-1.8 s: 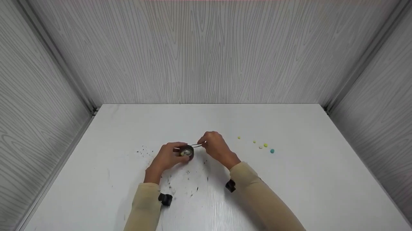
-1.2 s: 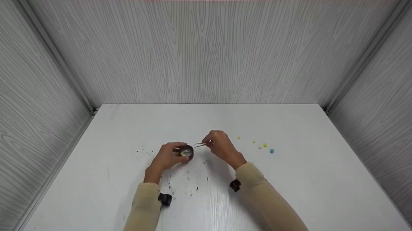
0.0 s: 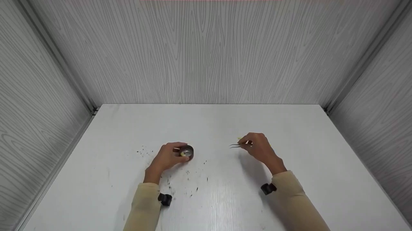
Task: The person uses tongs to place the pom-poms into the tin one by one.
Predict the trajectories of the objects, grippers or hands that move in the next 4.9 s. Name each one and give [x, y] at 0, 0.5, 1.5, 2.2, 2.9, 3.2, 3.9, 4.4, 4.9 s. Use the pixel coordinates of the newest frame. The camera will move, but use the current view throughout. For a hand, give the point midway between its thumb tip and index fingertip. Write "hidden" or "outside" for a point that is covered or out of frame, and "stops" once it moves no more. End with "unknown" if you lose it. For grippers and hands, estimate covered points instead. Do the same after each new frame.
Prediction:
metal tweezers: [241, 145] [254, 146] [272, 145] [282, 146] [284, 148] [284, 149] [284, 149] [281, 146] [265, 144]
blue pom-pom: [272, 152] [272, 152] [272, 152] [272, 152] [272, 152] [272, 152] [272, 151] [270, 148] [254, 147]
right hand: [237, 142] [250, 144] [268, 142] [278, 143] [280, 146] [280, 146] [280, 146] [278, 143] [262, 141]

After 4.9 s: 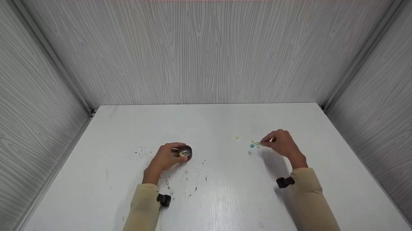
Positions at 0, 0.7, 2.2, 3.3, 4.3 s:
metal tweezers: [263, 142] [225, 143] [212, 144] [250, 140] [264, 142]
blue pom-pom: [252, 146] [215, 147] [184, 153] stops
right hand: [260, 140] [221, 140] [209, 141] [246, 137] [261, 139]

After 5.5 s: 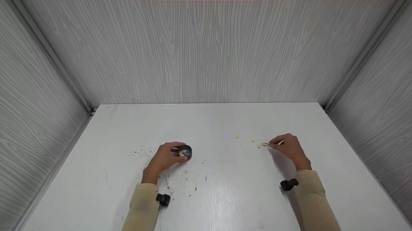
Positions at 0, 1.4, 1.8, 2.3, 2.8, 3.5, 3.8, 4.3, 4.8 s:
metal tweezers: [271, 143] [268, 143] [264, 142] [247, 141] [227, 142] [206, 144] [201, 146] [202, 146] [216, 143]
pale yellow pom-pom: [259, 146] [257, 145] [251, 143] [236, 144] [216, 145] [195, 148] [190, 149] hidden hidden
right hand: [268, 142] [265, 141] [260, 140] [244, 138] [223, 139] [203, 141] [198, 142] [200, 142] [213, 139]

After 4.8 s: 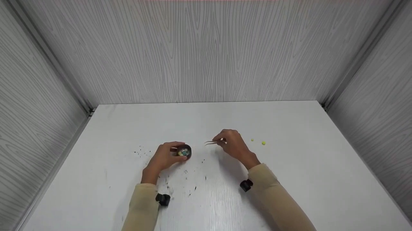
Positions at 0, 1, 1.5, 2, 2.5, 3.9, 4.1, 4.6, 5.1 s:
metal tweezers: [216, 142] [257, 139] [266, 139] [273, 140] [276, 142] [241, 140] [232, 140] [212, 143] [201, 145]
larger bright yellow pom-pom: [263, 143] [263, 143] [263, 143] [263, 143] [263, 143] [230, 143] [220, 144] [202, 146] [190, 149]
right hand: [212, 139] [253, 137] [263, 138] [269, 138] [272, 139] [238, 138] [229, 137] [209, 140] [198, 141]

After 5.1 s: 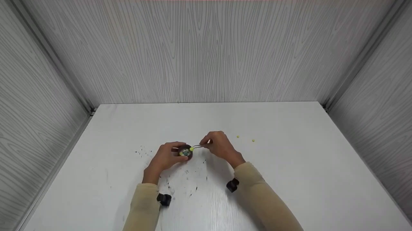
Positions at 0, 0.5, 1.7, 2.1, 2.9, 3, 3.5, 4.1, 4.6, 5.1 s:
metal tweezers: [202, 145] [203, 145] [241, 142] [247, 141] [259, 139] [261, 139] [264, 139] [264, 140] [263, 140] [254, 141]
small yellow pom-pom: [254, 141] [254, 141] [254, 141] [254, 141] [254, 141] [254, 141] [254, 141] [254, 141] [253, 141] [243, 142]
right hand: [199, 142] [200, 142] [237, 140] [242, 139] [255, 137] [257, 137] [262, 137] [262, 137] [262, 137] [251, 138]

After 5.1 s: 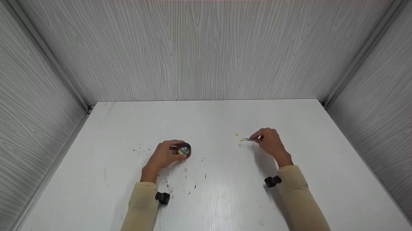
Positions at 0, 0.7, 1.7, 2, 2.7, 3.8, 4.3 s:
metal tweezers: [253, 139] [224, 140] [198, 142] [197, 142] [218, 138] [244, 132] [246, 132]
small yellow pom-pom: [241, 140] [214, 143] [189, 146] [187, 150] hidden hidden hidden
right hand: [250, 136] [222, 136] [197, 138] [196, 137] [216, 134] [242, 128] [244, 129]

